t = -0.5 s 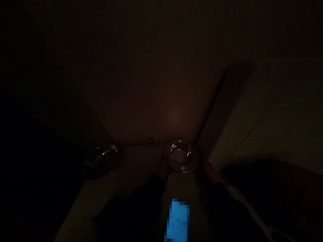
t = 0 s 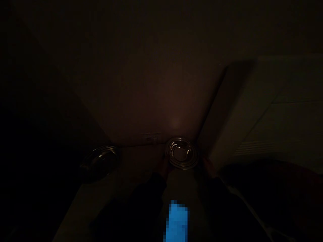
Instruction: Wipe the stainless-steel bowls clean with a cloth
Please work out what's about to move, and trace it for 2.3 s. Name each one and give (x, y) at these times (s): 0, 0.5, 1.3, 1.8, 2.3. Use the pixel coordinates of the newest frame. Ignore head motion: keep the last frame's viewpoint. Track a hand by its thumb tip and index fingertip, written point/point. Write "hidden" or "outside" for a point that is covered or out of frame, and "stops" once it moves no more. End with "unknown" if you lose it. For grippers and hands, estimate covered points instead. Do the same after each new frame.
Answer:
dark green cleaning cloth: (107, 219) (107, 219) (107, 219) (107, 219) (111, 237)
right hand: (195, 158)/(193, 155) (206, 163)/(200, 159) (177, 184)/(176, 182) (149, 201)/(148, 196) (126, 231)/(125, 210)

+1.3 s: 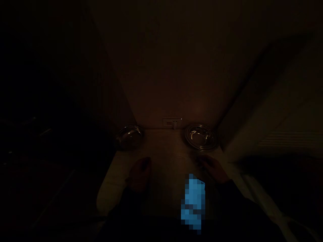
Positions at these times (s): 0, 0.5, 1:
left hand: (150, 161)/(150, 159) (139, 177)/(135, 170) (136, 175)/(138, 176)
right hand: (198, 160)/(196, 159) (174, 168)/(171, 165) (154, 187)/(151, 173)

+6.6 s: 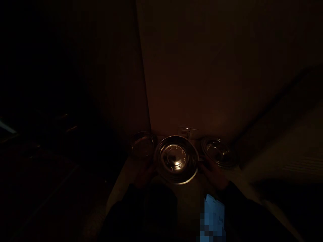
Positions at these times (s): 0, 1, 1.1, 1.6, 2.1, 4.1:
stainless-steel bowl: (176, 159) (182, 162) stops
dark green cleaning cloth: (161, 204) (161, 204) (161, 204) (161, 204) (164, 206) (181, 184)
left hand: (159, 161)/(156, 152) (168, 164)/(169, 158) (168, 163)/(169, 157) (158, 180)/(156, 173) (161, 193)/(159, 189) (172, 165)/(179, 169)
right hand: (197, 162)/(194, 156) (200, 169)/(196, 166) (200, 169)/(196, 167) (206, 170)/(204, 171) (190, 190)/(184, 185) (196, 205)/(184, 197)

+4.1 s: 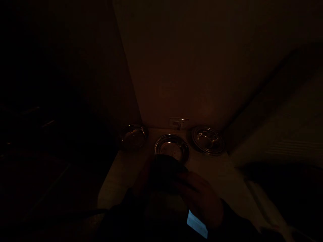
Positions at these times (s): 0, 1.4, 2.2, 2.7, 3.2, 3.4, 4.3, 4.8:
dark green cleaning cloth: (167, 173) (178, 172) (171, 173) (171, 186) (192, 163) (193, 147) (171, 155) (170, 157)
right hand: (180, 191)/(169, 184) (186, 165)/(178, 163) (181, 171)/(180, 168) (177, 180)/(171, 171) (198, 156)/(194, 151) (194, 145)/(195, 139) (165, 153)/(165, 148) (165, 156)/(160, 153)

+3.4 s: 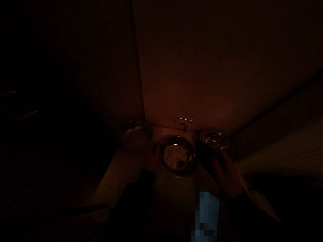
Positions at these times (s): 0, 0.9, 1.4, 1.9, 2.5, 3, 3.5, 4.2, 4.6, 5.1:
dark green cleaning cloth: (207, 156) (177, 159) (176, 161) (176, 163) (176, 162) (175, 162) stops
right hand: (210, 155)/(209, 145) (171, 156)/(169, 150) (170, 159)/(164, 155) (168, 163)/(161, 162) (168, 162)/(162, 161) (167, 162)/(162, 161) (168, 164)/(163, 164) (169, 164)/(163, 162) (168, 161)/(162, 161) (167, 160)/(163, 157)

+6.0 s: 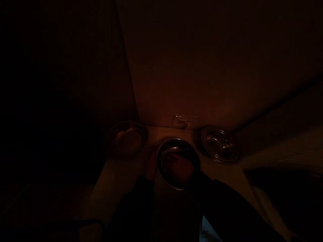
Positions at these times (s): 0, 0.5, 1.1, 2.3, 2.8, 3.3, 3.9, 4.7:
right hand: (167, 168)/(160, 164) (168, 168)/(161, 166) (168, 169)/(161, 167) (169, 175)/(163, 174) (168, 173)/(161, 174) (166, 172)/(160, 173) (167, 172)/(160, 172) (167, 169)/(160, 167)

